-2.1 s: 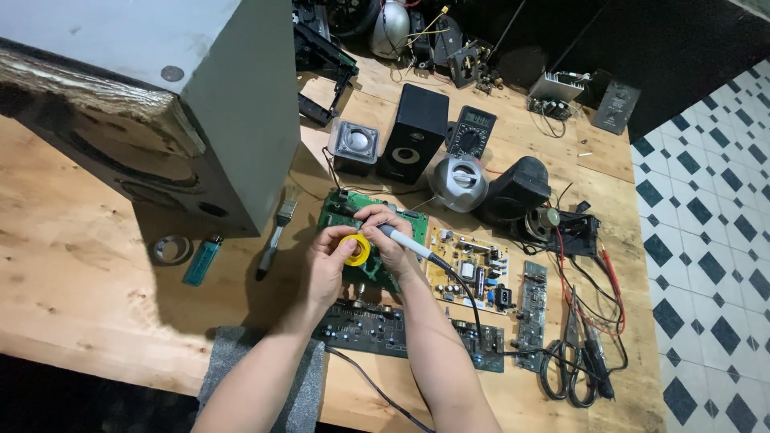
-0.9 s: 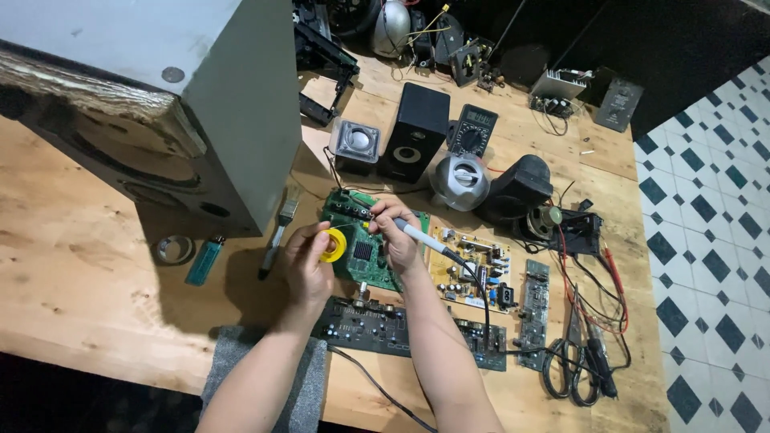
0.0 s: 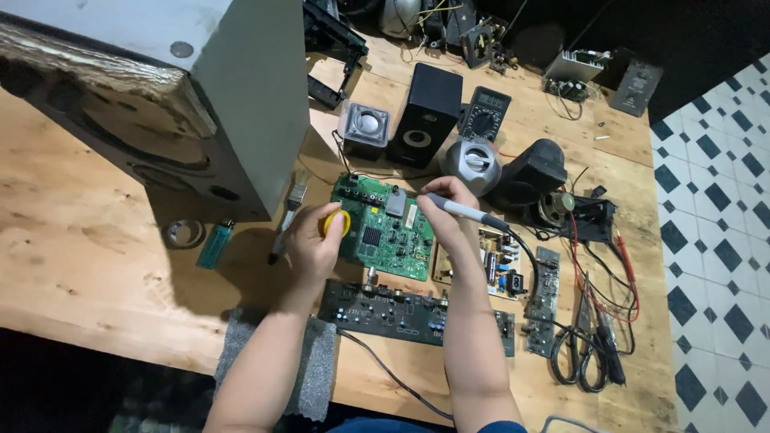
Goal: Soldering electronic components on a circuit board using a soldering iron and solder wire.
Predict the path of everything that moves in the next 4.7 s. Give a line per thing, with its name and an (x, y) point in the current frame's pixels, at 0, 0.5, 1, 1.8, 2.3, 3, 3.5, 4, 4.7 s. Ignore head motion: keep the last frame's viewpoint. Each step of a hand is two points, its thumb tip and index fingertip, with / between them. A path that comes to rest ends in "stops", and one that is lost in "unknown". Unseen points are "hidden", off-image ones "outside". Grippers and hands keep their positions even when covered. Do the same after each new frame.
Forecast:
yellow solder wire spool: (337, 224) (349, 224) (350, 224) (352, 226) (353, 225) (348, 229) (352, 230) (354, 231) (342, 230)
gray soldering iron: (458, 209) (430, 211) (429, 215) (424, 216) (426, 216) (447, 214) (426, 216) stops
left hand: (342, 216)/(338, 202) (353, 218)/(352, 207) (360, 218)/(360, 208) (362, 218)/(363, 209) (361, 218)/(362, 209) (352, 220)/(354, 212) (362, 223)/(364, 216) (362, 224)/(364, 218) (349, 225)/(347, 215)
right hand: (420, 198)/(424, 188) (401, 200)/(404, 195) (402, 201)/(404, 197) (396, 202)/(400, 197) (397, 202)/(400, 197) (407, 196)/(414, 202) (392, 202)/(399, 206) stops

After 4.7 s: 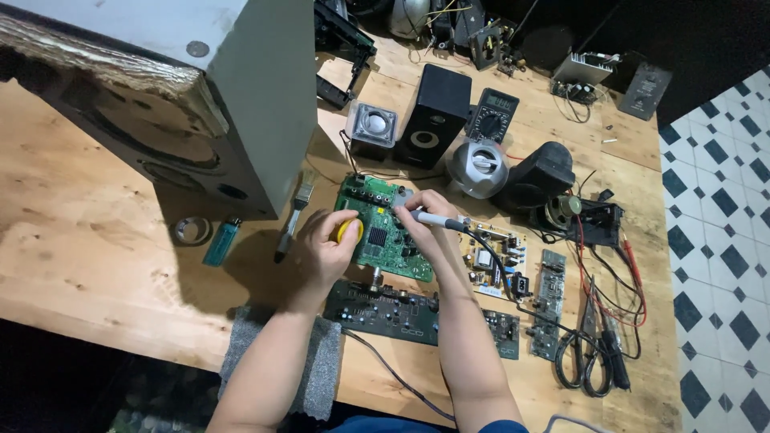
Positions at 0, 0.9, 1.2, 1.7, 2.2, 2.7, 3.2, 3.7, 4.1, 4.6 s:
yellow solder wire spool: (349, 230) (351, 228) (329, 219) (326, 218) (323, 218) (312, 215) (319, 217) (323, 219) (327, 220) (316, 226)
gray soldering iron: (433, 219) (433, 218) (435, 219) (419, 224) (418, 224) (419, 224) (415, 224) (425, 222) stops
left hand: (356, 225)/(354, 215) (357, 221)/(358, 215) (332, 209)/(334, 207) (328, 208)/(330, 207) (326, 208)/(326, 206) (312, 204)/(314, 200) (318, 206)/(321, 202) (323, 206)/(326, 205) (327, 208)/(331, 207) (317, 210)/(319, 214)
right hand: (397, 206)/(404, 211) (396, 209)/(405, 211) (396, 205)/(403, 209) (382, 209)/(390, 211) stops

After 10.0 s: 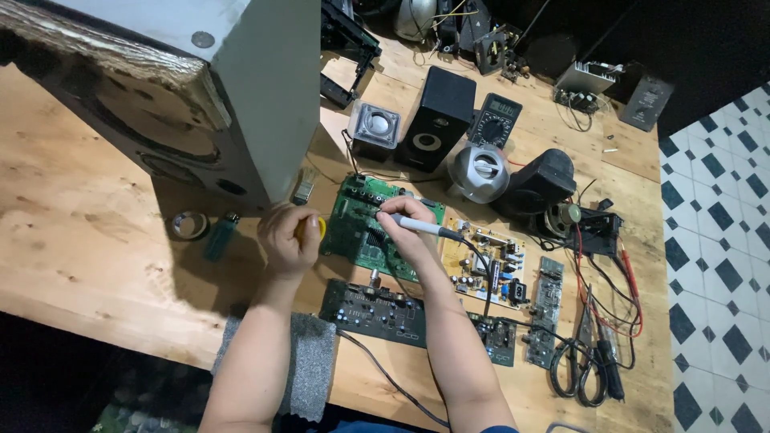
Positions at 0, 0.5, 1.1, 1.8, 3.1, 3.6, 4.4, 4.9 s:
yellow solder wire spool: (314, 227) (319, 228) (322, 225) (308, 228) (310, 228) (296, 225) stops
gray soldering iron: (420, 225) (413, 227) (413, 228) (414, 227) (409, 228) (406, 230) stops
left hand: (315, 215)/(318, 217) (320, 217)/(323, 218) (323, 213)/(324, 216) (307, 210)/(310, 216) (306, 210)/(311, 216) (294, 207)/(296, 214) stops
right hand: (377, 213)/(381, 213) (373, 216)/(376, 215) (373, 214)/(378, 212) (369, 217)/(375, 218) (367, 219)/(371, 219) (362, 222)/(367, 219) stops

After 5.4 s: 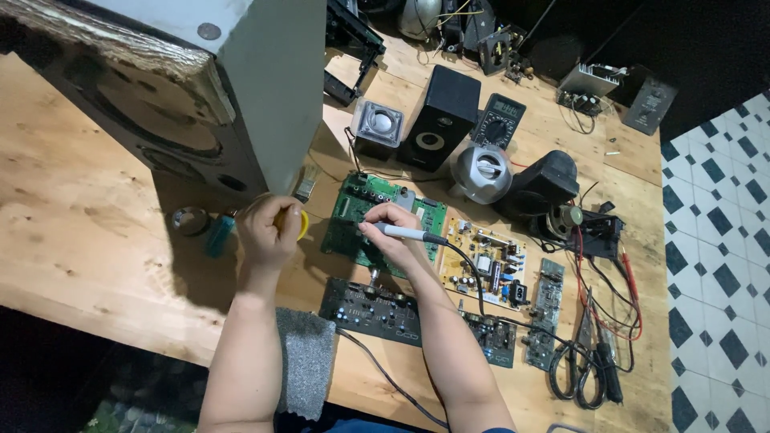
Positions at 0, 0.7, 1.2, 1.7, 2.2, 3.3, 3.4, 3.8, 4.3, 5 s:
gray soldering iron: (404, 232) (405, 233) (417, 226) (409, 229) (414, 228) (414, 228) (417, 227) stops
right hand: (359, 224)/(366, 222) (359, 225)/(366, 224) (371, 217)/(375, 223) (365, 220)/(371, 228) (368, 218)/(374, 226) (372, 219)/(378, 227) (374, 217)/(379, 226) stops

